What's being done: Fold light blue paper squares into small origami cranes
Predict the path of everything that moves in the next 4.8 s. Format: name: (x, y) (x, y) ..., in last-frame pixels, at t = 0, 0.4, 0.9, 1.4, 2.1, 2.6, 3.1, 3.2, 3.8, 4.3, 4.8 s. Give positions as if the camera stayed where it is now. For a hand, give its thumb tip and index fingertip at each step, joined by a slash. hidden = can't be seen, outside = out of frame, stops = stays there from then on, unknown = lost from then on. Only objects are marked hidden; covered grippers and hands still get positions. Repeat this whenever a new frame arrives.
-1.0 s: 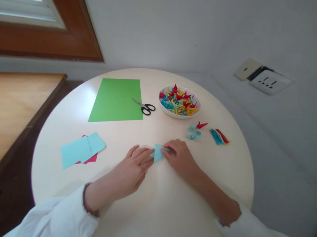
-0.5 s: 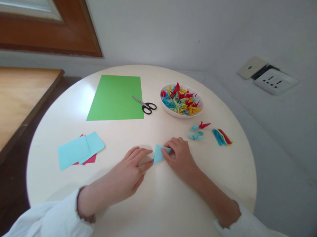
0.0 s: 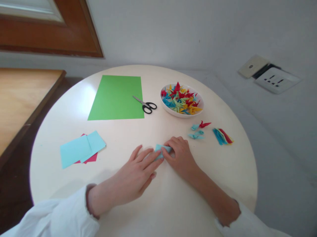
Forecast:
folded light blue paper: (160, 150) (161, 149) (160, 150) (160, 150) (164, 151) (163, 151) (161, 152) (162, 152) (161, 151) (164, 160) (171, 190)
left hand: (152, 173)/(166, 159) (155, 174)/(164, 157) (155, 173)/(165, 157) (156, 173)/(164, 157) (155, 173)/(163, 159) (150, 174)/(161, 160) (144, 176)/(154, 163) (144, 176)/(154, 162) (155, 157)/(158, 149) (151, 165)/(158, 164) (155, 200)/(161, 194)
right hand: (163, 148)/(165, 151) (163, 148)/(165, 151) (164, 148)/(164, 150) (163, 147)/(165, 151) (181, 145)/(174, 141) (167, 167)/(159, 159) (174, 158)/(169, 151) (176, 155)/(172, 146) (166, 156)/(167, 152) (173, 172)/(158, 163) (187, 199)/(168, 182)

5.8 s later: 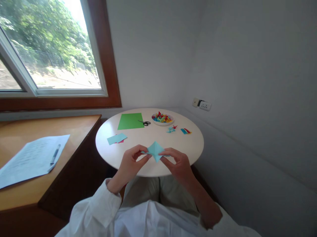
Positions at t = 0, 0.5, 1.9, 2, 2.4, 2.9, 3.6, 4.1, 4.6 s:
folded light blue paper: (156, 151) (151, 157) (151, 140) (151, 138) (153, 138) (149, 139) stops
left hand: (151, 155)/(149, 154) (148, 160)/(146, 153) (151, 144)/(148, 144) (150, 142)/(148, 143) (151, 142)/(150, 142) (149, 143)/(148, 141) (151, 144)/(149, 142) (149, 142)/(147, 143) (151, 145)/(149, 143)
right hand: (160, 157)/(158, 156) (156, 163)/(152, 163) (152, 151)/(160, 138) (151, 149)/(160, 137) (151, 141)/(151, 141) (149, 142)/(149, 141) (151, 142)/(151, 143) stops

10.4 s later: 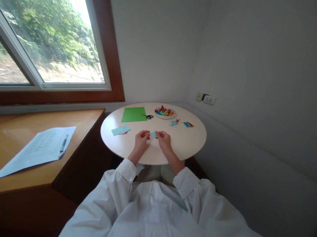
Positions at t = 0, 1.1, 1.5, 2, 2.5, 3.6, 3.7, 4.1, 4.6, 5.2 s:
folded light blue paper: (153, 134) (153, 133) (154, 134) (154, 134) (156, 134) (164, 130) stops
left hand: (150, 133)/(150, 133) (150, 132)/(150, 133) (151, 132)/(151, 133) (152, 133)/(153, 134) (154, 135)/(154, 134) (160, 132)/(159, 132) (159, 132)/(159, 132) (158, 130)/(157, 128) stops
right hand: (156, 132)/(156, 134) (153, 133)/(153, 131) (154, 134)/(154, 132) (155, 134)/(154, 134) (156, 134)/(155, 133) (164, 129)/(164, 130) (164, 128)/(164, 129) (164, 128)/(164, 127) (166, 127)/(165, 126) (163, 128)/(163, 128)

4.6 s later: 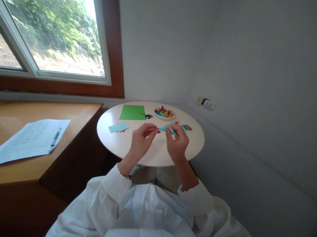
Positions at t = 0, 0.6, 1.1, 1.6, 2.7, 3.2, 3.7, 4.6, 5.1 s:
folded light blue paper: (166, 129) (166, 130) (167, 130) (168, 129) (168, 130) (161, 128) (154, 129) (150, 132) (149, 134)
left hand: (159, 131)/(156, 128) (160, 131)/(159, 129) (161, 131)/(159, 129) (164, 130)/(160, 128) (163, 133)/(162, 126) (158, 130)/(157, 127) (157, 131)/(160, 125) (154, 132)/(155, 133) (154, 134)/(155, 135)
right hand: (167, 128)/(167, 128) (165, 130)/(165, 130) (166, 129)/(165, 129) (166, 129)/(165, 129) (166, 128)/(167, 126) (164, 129)/(163, 125) (162, 131)/(157, 128) (159, 135)/(155, 133) (158, 136)/(157, 135)

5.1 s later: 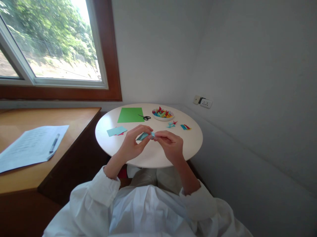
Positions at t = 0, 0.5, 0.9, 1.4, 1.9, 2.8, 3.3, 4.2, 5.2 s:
left hand: (151, 136)/(151, 137) (150, 136)/(150, 137) (151, 135)/(151, 136) (152, 135)/(151, 135) (152, 132)/(150, 134) (152, 131)/(150, 133) (151, 131)/(149, 132) stops
right hand: (154, 137)/(154, 136) (154, 139)/(154, 138) (155, 136)/(156, 136) (155, 134)/(155, 134) (156, 134)/(157, 134) (157, 132)/(158, 131) (158, 131)/(160, 129) (158, 131)/(160, 129) (157, 132)/(159, 131)

